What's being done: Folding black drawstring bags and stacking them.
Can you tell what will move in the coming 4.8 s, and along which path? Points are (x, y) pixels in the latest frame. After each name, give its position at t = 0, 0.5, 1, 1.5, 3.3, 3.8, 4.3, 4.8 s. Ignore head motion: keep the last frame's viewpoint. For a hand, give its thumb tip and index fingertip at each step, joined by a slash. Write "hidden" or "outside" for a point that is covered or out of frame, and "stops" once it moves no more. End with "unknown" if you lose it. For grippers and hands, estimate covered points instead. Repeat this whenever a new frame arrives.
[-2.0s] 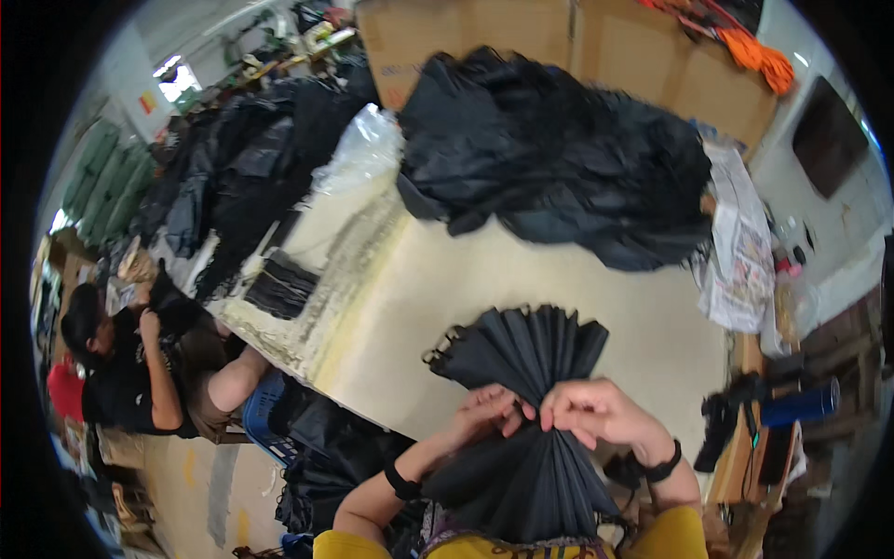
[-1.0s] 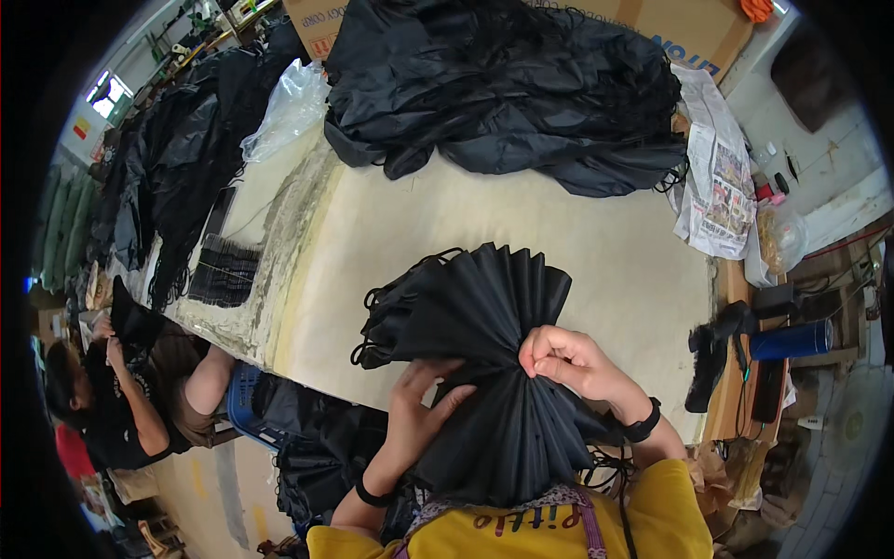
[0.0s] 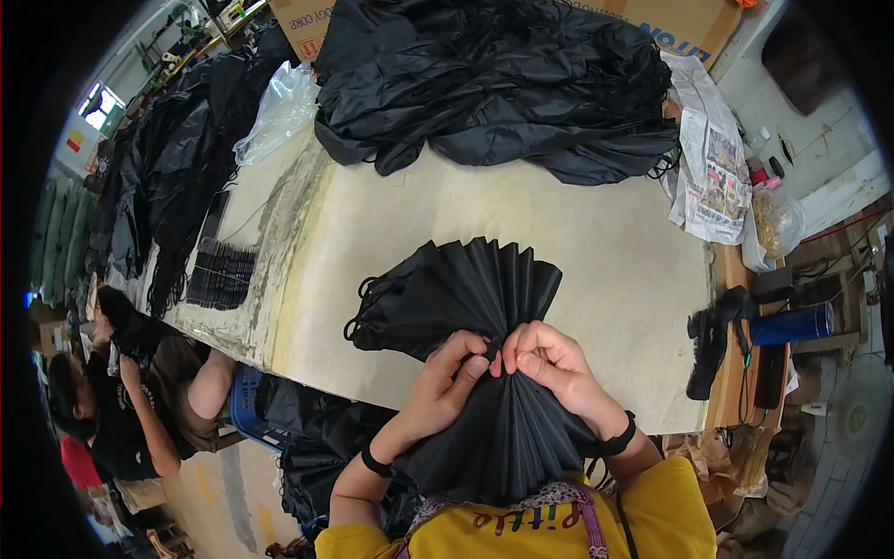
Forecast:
tied bundle of folded black bags: (492, 349) (493, 359) (484, 372) (493, 370) (457, 348) (453, 355) (446, 355) (444, 358)
left hand: (484, 358)/(480, 361) (469, 365)/(469, 375) (492, 357)/(494, 350) (502, 363)/(500, 356) (462, 365)/(476, 349) (461, 355)/(469, 339) (450, 368)/(469, 349) (451, 366)/(463, 350)
right hand: (520, 359)/(522, 368) (524, 378)/(533, 381) (497, 370)/(498, 366) (514, 357)/(514, 347) (492, 345)/(491, 332) (484, 348)/(484, 339) (492, 343)/(474, 340) (486, 354)/(484, 345)

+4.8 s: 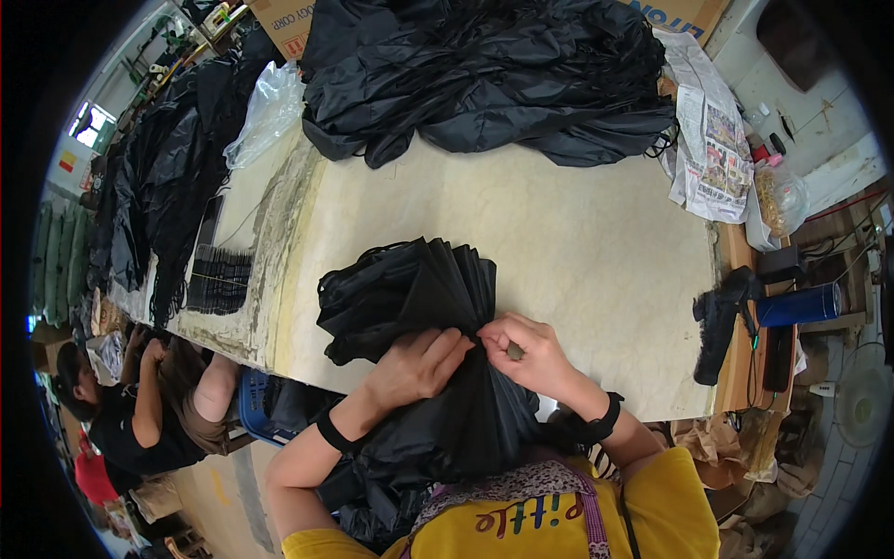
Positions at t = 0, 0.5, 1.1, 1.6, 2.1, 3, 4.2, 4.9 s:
tied bundle of folded black bags: (444, 349) (424, 359) (336, 456) (332, 430) (331, 437) outside hidden hidden
long frayed black fabric strip: (712, 347) (712, 347) (712, 347) (712, 347) (712, 347) (712, 347) (712, 347) (724, 330)
crumpled black fabric strip: (729, 295) (729, 295) (729, 295) (729, 295) (729, 295) (729, 295) (729, 295) (739, 337)
left hand: (452, 357)/(463, 341) (401, 373)/(382, 381) (352, 481)/(334, 459) (343, 496)/(330, 491) (331, 470)/(338, 467) outside (456, 516)/(462, 517) (509, 459)/(524, 433)
right hand: (488, 343)/(484, 334) (511, 344)/(506, 316) (392, 450)/(354, 392) (434, 436)/(403, 415) (423, 409)/(385, 384) (383, 336)/(323, 321) (419, 399)/(390, 375) (745, 343)/(749, 336)

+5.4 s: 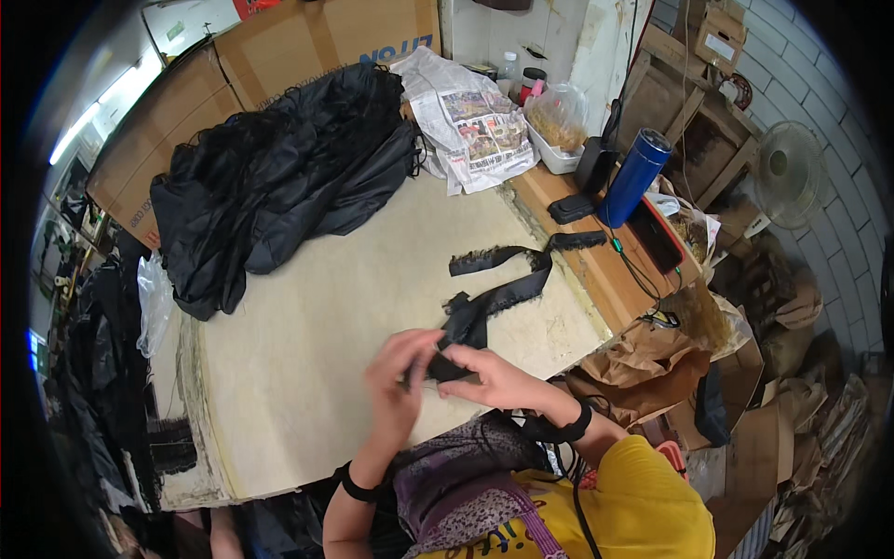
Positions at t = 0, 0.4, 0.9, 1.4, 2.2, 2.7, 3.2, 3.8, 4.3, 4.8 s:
long frayed black fabric strip: (482, 307) (391, 332) (342, 370) (250, 397) stops
crumpled black fabric strip: (468, 335) (447, 369) (494, 353) (537, 291) (553, 277) stops
black drawstring bag: hidden hidden hidden hidden (175, 211) (187, 208) (172, 182) (346, 302) (382, 329) (376, 336)
left hand: (423, 349)/(431, 335) (260, 351)/(275, 346) (195, 432)/(202, 427) (280, 413)/(249, 390) (269, 419)/(239, 411) (255, 424)/(236, 424) (254, 425)/(238, 423) (383, 401)/(356, 374) (453, 447)/(439, 407) (343, 417)/(338, 448)
right hand: (449, 380)/(442, 369) (522, 301)/(519, 300) (559, 284)/(562, 249) (540, 330)/(527, 295) (190, 233)/(193, 223) (199, 220)/(201, 196) (215, 147)/(210, 138) (441, 365)/(434, 355) (486, 287)/(487, 268) (444, 375)/(423, 324)

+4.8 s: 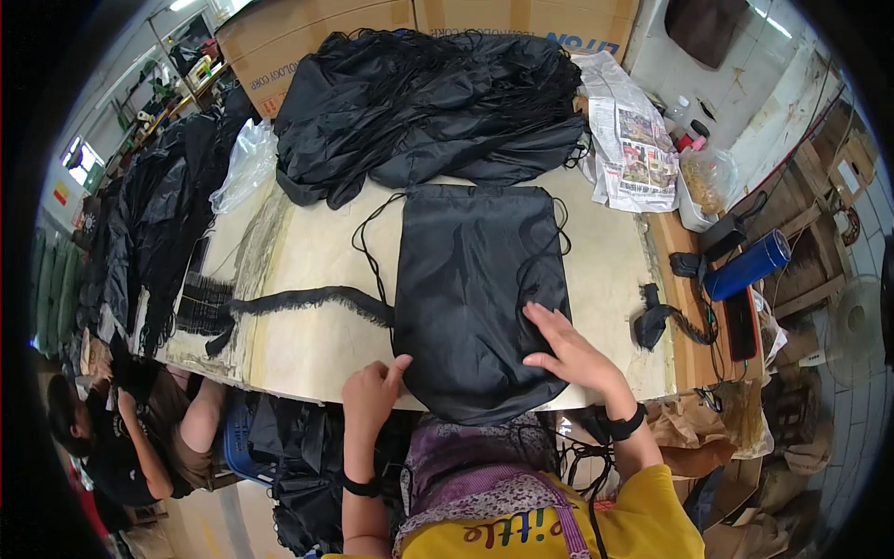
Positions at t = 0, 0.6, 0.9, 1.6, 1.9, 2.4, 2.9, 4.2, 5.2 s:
black drawstring bag: (481, 296) (488, 301) (493, 302) (498, 307) (500, 305) (505, 311) (499, 288) stops
left hand: (410, 357)/(387, 383) (391, 271)/(387, 261) (479, 343)/(485, 296) (481, 355)/(476, 292) (480, 379)/(487, 318) (400, 378)/(428, 346) (407, 331)/(401, 326) (514, 348)/(488, 292) (516, 335)/(488, 289)
right hand: (526, 360)/(528, 305) (532, 387)/(526, 329) (544, 364)/(537, 321) (564, 301)/(555, 278) (565, 263)/(561, 250) (592, 343)/(566, 329) (565, 348)/(577, 323) (572, 287)/(582, 268) (513, 298)/(509, 285)

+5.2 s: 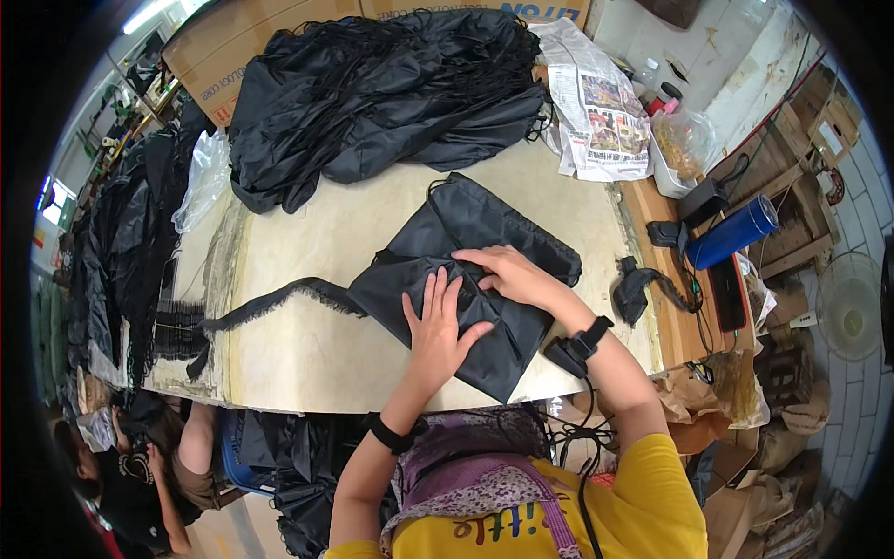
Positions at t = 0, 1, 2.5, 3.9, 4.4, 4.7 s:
black drawstring bag: (468, 279) (465, 279) (445, 317) (439, 318) (422, 286) (239, 292)
left hand: (488, 323)/(455, 277) (476, 321)/(454, 288) (461, 334)/(446, 277) (437, 306)/(400, 242) (410, 327)/(361, 291) (243, 329)/(244, 314)
right hand: (483, 284)/(477, 271) (552, 248)/(532, 235) (509, 383)/(469, 368) (488, 346)/(481, 308) (450, 272)/(447, 253) (260, 282)/(267, 260)

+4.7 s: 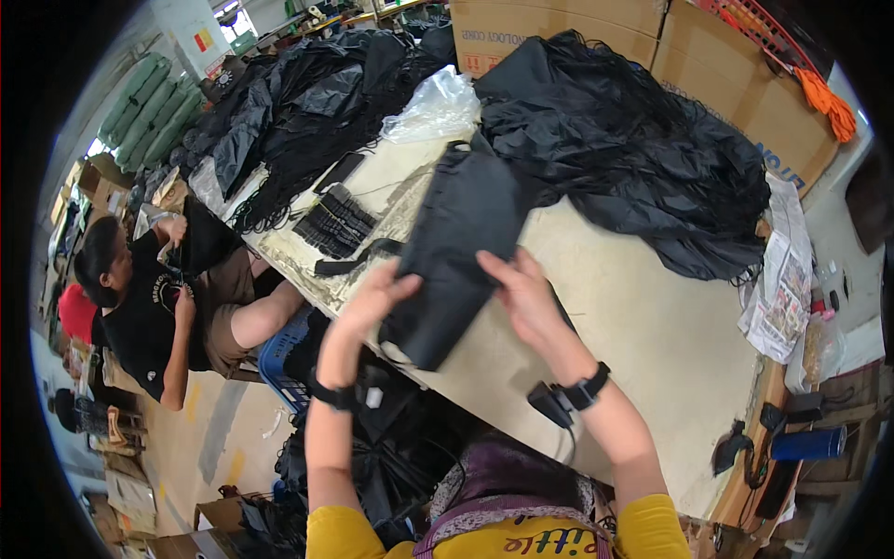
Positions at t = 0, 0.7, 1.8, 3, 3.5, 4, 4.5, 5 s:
black drawstring bag: (458, 252) (396, 259) stops
black drawstring bag: hidden hidden (546, 89) (638, 328) (614, 361) (629, 381) (623, 379) (618, 385)
left hand: (420, 279)/(422, 263) (366, 276)/(348, 257) (513, 363)/(521, 313) (557, 395)/(547, 332) (554, 472)/(590, 442) (576, 439)/(590, 412) (594, 435)/(617, 407) (594, 409)/(628, 392)
right hand: (483, 257)/(489, 238) (497, 316)/(498, 287) (541, 134)/(552, 110) (634, 445)/(652, 435) (647, 438)/(679, 418) (622, 433)/(646, 387) (606, 437)/(635, 394) (634, 493)/(640, 454)

